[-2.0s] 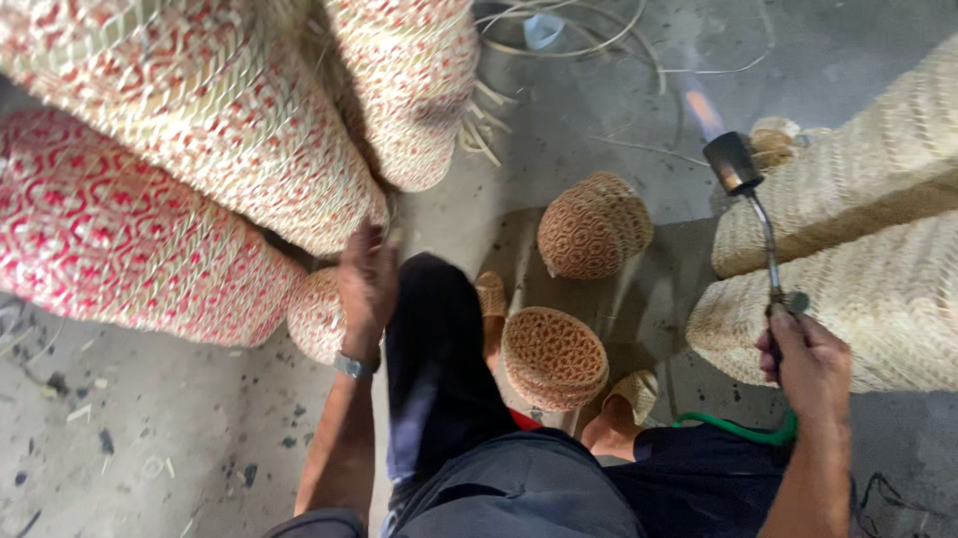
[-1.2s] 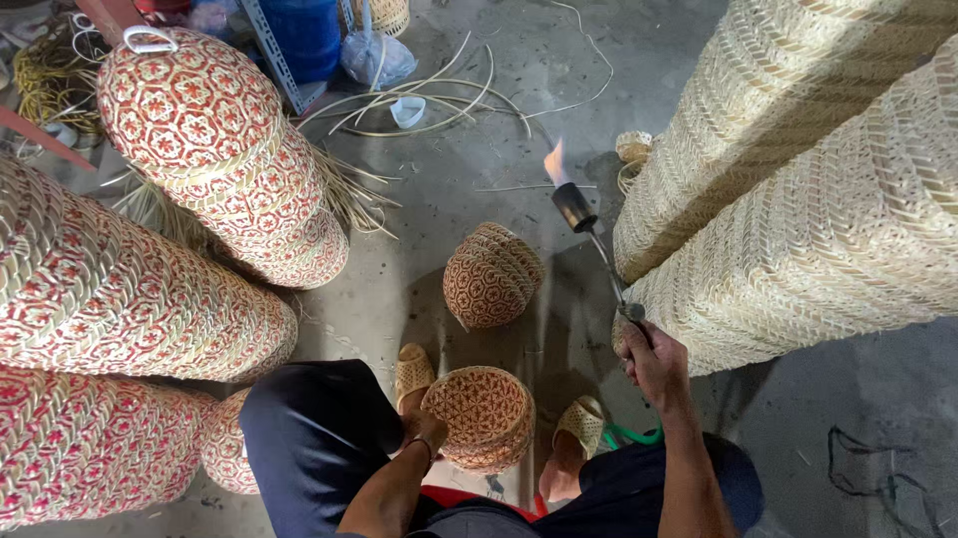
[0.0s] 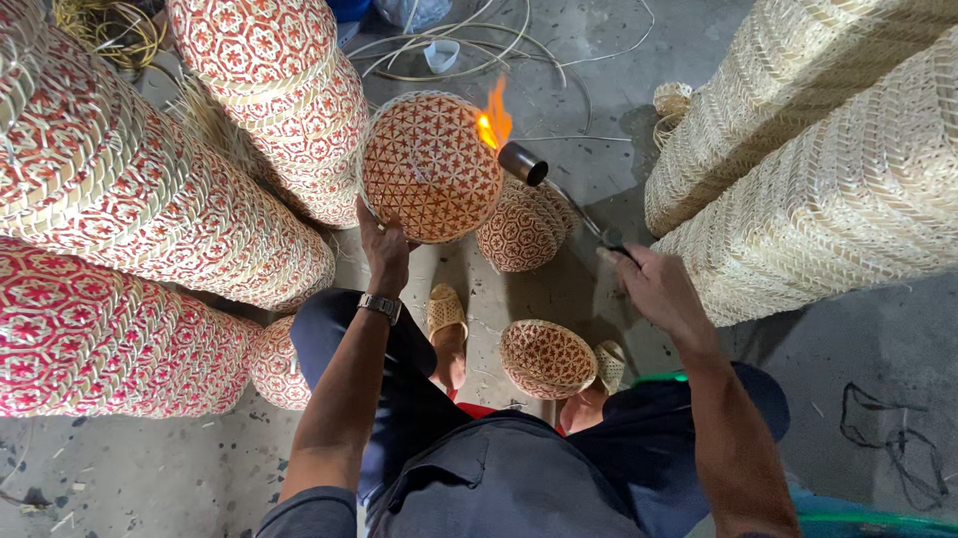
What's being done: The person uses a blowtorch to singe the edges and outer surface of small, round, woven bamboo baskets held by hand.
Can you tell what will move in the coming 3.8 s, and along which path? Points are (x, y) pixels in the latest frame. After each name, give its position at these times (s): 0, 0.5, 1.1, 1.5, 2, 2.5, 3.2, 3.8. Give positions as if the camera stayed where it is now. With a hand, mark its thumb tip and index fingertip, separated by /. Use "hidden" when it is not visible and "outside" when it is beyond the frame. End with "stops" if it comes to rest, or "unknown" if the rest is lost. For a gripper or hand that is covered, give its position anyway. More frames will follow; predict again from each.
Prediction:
gas blowtorch: (573, 206) (518, 181) (525, 195) (521, 231) (586, 147) (565, 189) (499, 267) (501, 243)
round red-patterned woven basket: (431, 167) (460, 182) (453, 173) (426, 165) (490, 228) (520, 312) (417, 163) (409, 153)
left hand: (395, 213)/(363, 189) (414, 224)/(390, 184) (418, 215)/(391, 188) (408, 219)/(368, 195) (479, 285)/(456, 259) (473, 270)/(474, 242) (387, 221)/(376, 203) (388, 221)/(354, 204)
right hand: (609, 257)/(612, 255) (561, 229)/(570, 236) (545, 247)/(555, 246) (551, 270)/(563, 266) (559, 235)/(586, 252) (583, 265)/(603, 267) (541, 313)/(550, 298) (532, 290)/(543, 284)

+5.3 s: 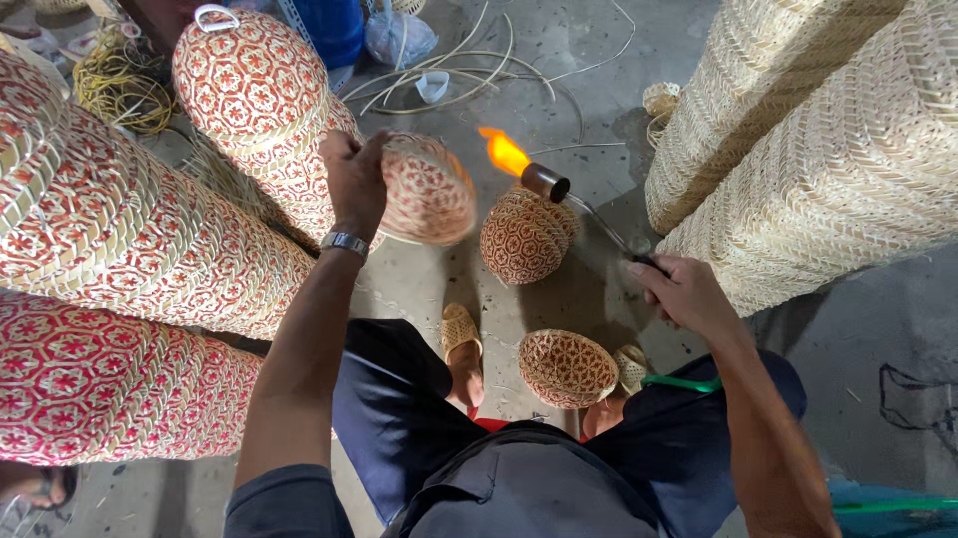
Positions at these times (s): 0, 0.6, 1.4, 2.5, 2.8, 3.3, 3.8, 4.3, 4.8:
gas blowtorch: (596, 220) (561, 223) (551, 213) (522, 232) (553, 216) (569, 229) (524, 226) (635, 172) (615, 173)
round red-patterned woven basket: (424, 190) (432, 200) (404, 196) (403, 187) (412, 189) (406, 179) (414, 179) (257, 265) (311, 386)
left hand: (379, 150)/(385, 136) (425, 175)/(414, 155) (336, 194)/(343, 191) (355, 210)/(362, 213) (357, 220)/(367, 215) (340, 207)/(358, 187) (374, 190)/(380, 197) (226, 337)/(224, 322) (283, 440)/(289, 428)
right hand: (630, 270)/(636, 287) (598, 268)/(607, 291) (611, 253)/(616, 273) (582, 273)/(587, 285) (595, 264)/(601, 274) (619, 274)/(623, 293) (588, 260)/(589, 259) (668, 231)/(671, 255) (662, 238)/(672, 260)

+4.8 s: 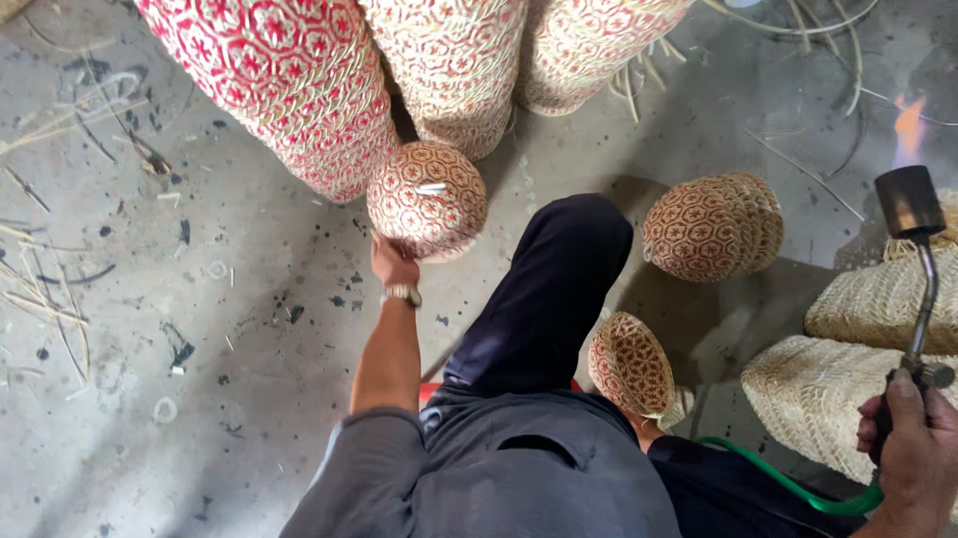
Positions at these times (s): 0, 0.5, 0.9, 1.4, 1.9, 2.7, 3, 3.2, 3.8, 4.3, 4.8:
gas blowtorch: (930, 284) (952, 277) outside outside outside (852, 325) (891, 302) (884, 251) (858, 278) outside (930, 286)
round red-patterned woven basket: (427, 200) (425, 189) (455, 207) stops
round red-patterned woven basket: (630, 365) (630, 365) (630, 365) (630, 365) (607, 352) (720, 138) (729, 146) (731, 159) (738, 151) (756, 207) (721, 321)
left hand: (372, 224)/(380, 216) (447, 208)/(403, 179) (483, 172)/(459, 140) (660, 365)/(662, 328) (604, 352)/(587, 351) (677, 191)/(671, 149) (682, 192)/(675, 148) (677, 206)/(677, 155) (688, 204)/(682, 157) (708, 268)/(709, 236) (705, 246)/(704, 221)
right hand: (900, 381)/(881, 405) (916, 387)/(896, 407) (940, 383)/(914, 399) (933, 392)/(900, 405) (913, 382)/(881, 382) (847, 404)/(853, 392) (873, 375)/(861, 379) (872, 333)/(872, 316) (829, 339)/(832, 333) (845, 313)/(836, 346) (854, 361)/(850, 376)

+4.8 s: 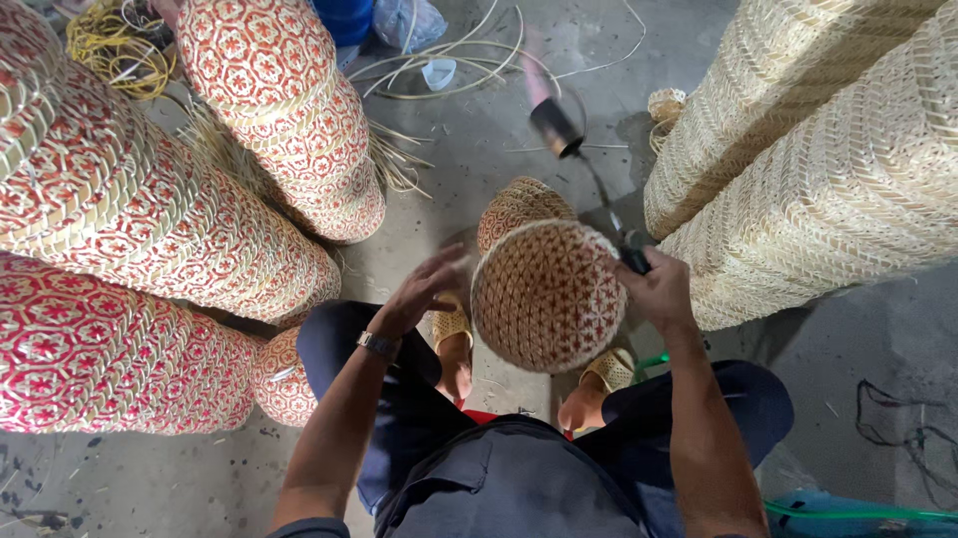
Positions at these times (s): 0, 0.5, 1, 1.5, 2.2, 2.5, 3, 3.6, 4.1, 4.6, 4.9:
gas blowtorch: (599, 187) (569, 216) (530, 260) (514, 256) (518, 220) (549, 223) (575, 234) (573, 229) (562, 221) (591, 191) (615, 173)
round red-patterned woven basket: (548, 296) (545, 323) (486, 216) (437, 165) (440, 169) (425, 159) (426, 158) (435, 194) (458, 209) (496, 213) (527, 236)
left hand: (455, 269)/(460, 248) (486, 312)/(496, 292) (435, 261)/(440, 245) (416, 231)/(384, 208) (420, 236)/(399, 211) (398, 223)/(384, 209) (380, 203)/(358, 173) (375, 200)/(375, 170) (398, 207)/(401, 185) (454, 258)/(445, 232) (503, 298)/(489, 278)
right hand: (609, 263)/(622, 272) (589, 279)/(612, 285) (565, 305)/(574, 294) (548, 299)/(560, 289) (543, 272)/(554, 265) (585, 290)/(586, 288) (611, 292)/(614, 295) (605, 278)/(608, 284) (591, 273)/(595, 267) (587, 259)/(604, 283) (589, 252)/(601, 267)

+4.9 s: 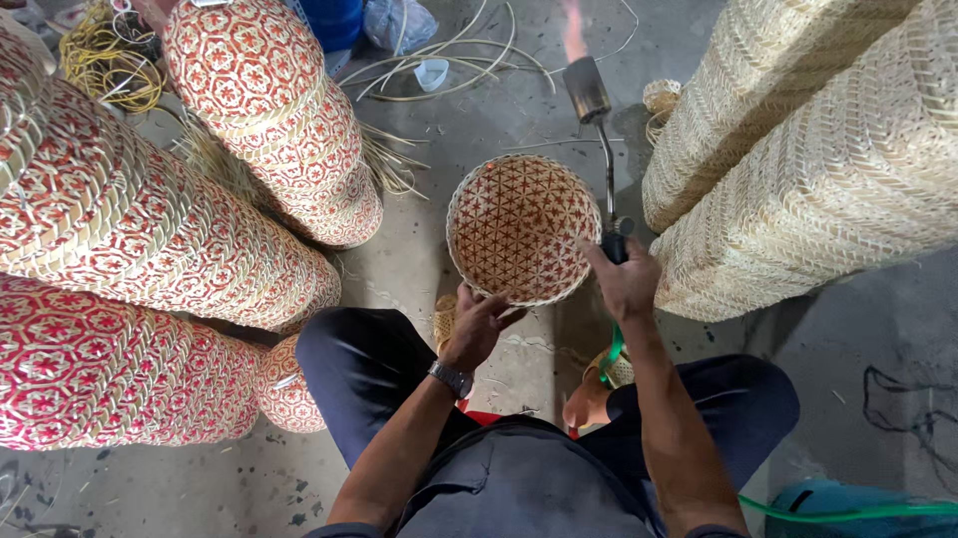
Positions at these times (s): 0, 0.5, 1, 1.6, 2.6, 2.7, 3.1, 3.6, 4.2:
gas blowtorch: (609, 164) (558, 192) (539, 250) (513, 223) (601, 193) (612, 193) (563, 226) (558, 219) (566, 240)
round red-patterned woven basket: (524, 230) (532, 302) (506, 222) (476, 207) (538, 277) (507, 260) (434, 200) (395, 196) (381, 175)
left hand: (502, 293)/(487, 274) (513, 255)/(517, 224) (453, 242)/(450, 226) (433, 236)/(420, 222) (483, 326)/(480, 307) (469, 292)/(475, 277) (390, 220)/(395, 228) (324, 205)/(335, 209) (299, 207)/(321, 185)
right hand: (585, 245)/(598, 259) (587, 261)/(600, 253) (565, 292)/(577, 285) (547, 271)/(557, 254) (612, 261)/(621, 275) (624, 256)/(629, 271) (606, 284)/(620, 303) (623, 263)/(630, 285) (626, 278)/(623, 291)

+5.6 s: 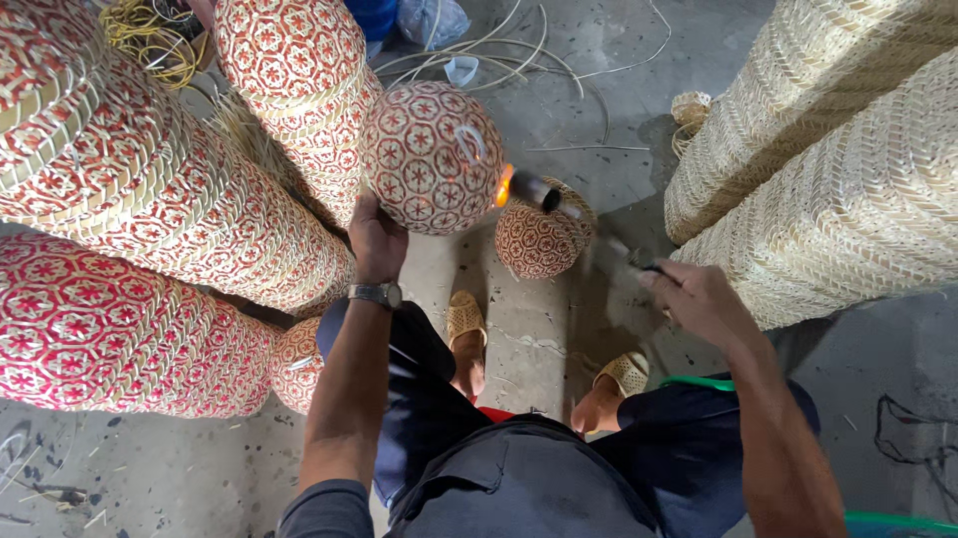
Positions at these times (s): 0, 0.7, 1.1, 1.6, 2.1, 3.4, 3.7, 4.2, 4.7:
gas blowtorch: (596, 232) (599, 189) (603, 192) (583, 206) (645, 188) (712, 142) (706, 131) (656, 146) (657, 163)
round red-patterned woven basket: (431, 158) (465, 172) (461, 170) (435, 148) (297, 205) (316, 334) stops
short stack of nested woven baskets: (543, 232) (543, 232) (543, 232) (543, 232) (543, 232) (543, 232) (543, 232) (549, 201) (533, 221)
left hand: (366, 190)/(380, 176) (406, 162)/(415, 172) (402, 173)/(413, 186) (399, 173)/(413, 168) (251, 272)/(247, 240) (352, 351)/(296, 331) (403, 241)/(377, 211) (568, 231)/(574, 198) (532, 260)/(532, 246)
right hand: (643, 283)/(644, 292) (665, 243)/(660, 256) (663, 240)/(663, 254) (632, 262)/(631, 265) (675, 249)/(674, 263) (730, 213)/(725, 231) (707, 187)/(701, 204) (664, 202)/(669, 216) (676, 215)/(680, 219)

